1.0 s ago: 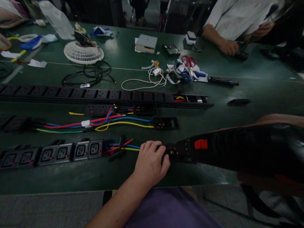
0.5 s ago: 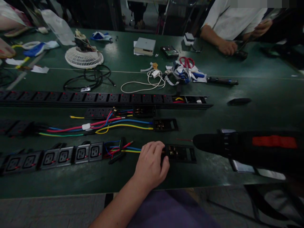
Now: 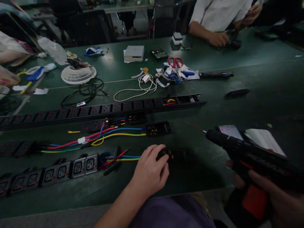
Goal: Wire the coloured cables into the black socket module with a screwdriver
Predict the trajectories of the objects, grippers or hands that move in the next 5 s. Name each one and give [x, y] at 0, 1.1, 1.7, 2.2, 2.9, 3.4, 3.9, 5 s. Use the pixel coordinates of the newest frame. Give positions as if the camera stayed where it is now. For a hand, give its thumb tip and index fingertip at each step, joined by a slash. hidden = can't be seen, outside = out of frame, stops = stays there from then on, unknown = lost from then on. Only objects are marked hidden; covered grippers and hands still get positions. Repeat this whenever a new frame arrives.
black and orange cordless screwdriver: [254, 168] [223, 154] [223, 154] [223, 155] [223, 154] [222, 153] [222, 154] [222, 156]
left hand: [165, 164]/[170, 157] [169, 159]/[167, 157] [169, 156]/[168, 157] [166, 156]/[167, 159] [169, 155]/[168, 154] [149, 147]/[152, 147] [163, 153]/[165, 150] [168, 165]/[163, 147]
right hand: [242, 173]/[243, 155] [214, 156]/[208, 148] [212, 156]/[206, 150] [211, 155]/[206, 148] [212, 155]/[207, 149] [219, 150]/[205, 149] [211, 156]/[205, 150] [210, 156]/[205, 150]

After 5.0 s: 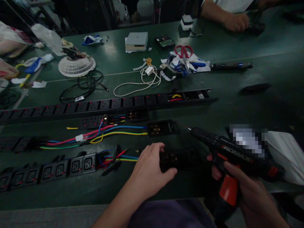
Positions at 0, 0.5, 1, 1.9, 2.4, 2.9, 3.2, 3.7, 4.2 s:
black and orange cordless screwdriver: [234, 161] [227, 159] [227, 159] [232, 163] [236, 165] [231, 160] [232, 160] [240, 161] [242, 168]
black socket module: [180, 159] [180, 160] [182, 159] [184, 162] [185, 163] [186, 162] [185, 157] stops
blue and yellow cables: [130, 158] [127, 159] [127, 158] [125, 158] [127, 158] [127, 158] [127, 157] [148, 154] [148, 154]
left hand: [170, 168]/[165, 148] [156, 161]/[164, 157] [158, 157]/[165, 157] [164, 159]/[164, 163] [161, 156]/[169, 155] [166, 152]/[169, 152] [162, 147]/[165, 144] [136, 149]/[141, 142] [137, 153]/[143, 146]
right hand: [220, 162]/[212, 152] [214, 162]/[210, 150] [213, 163]/[214, 147] unknown

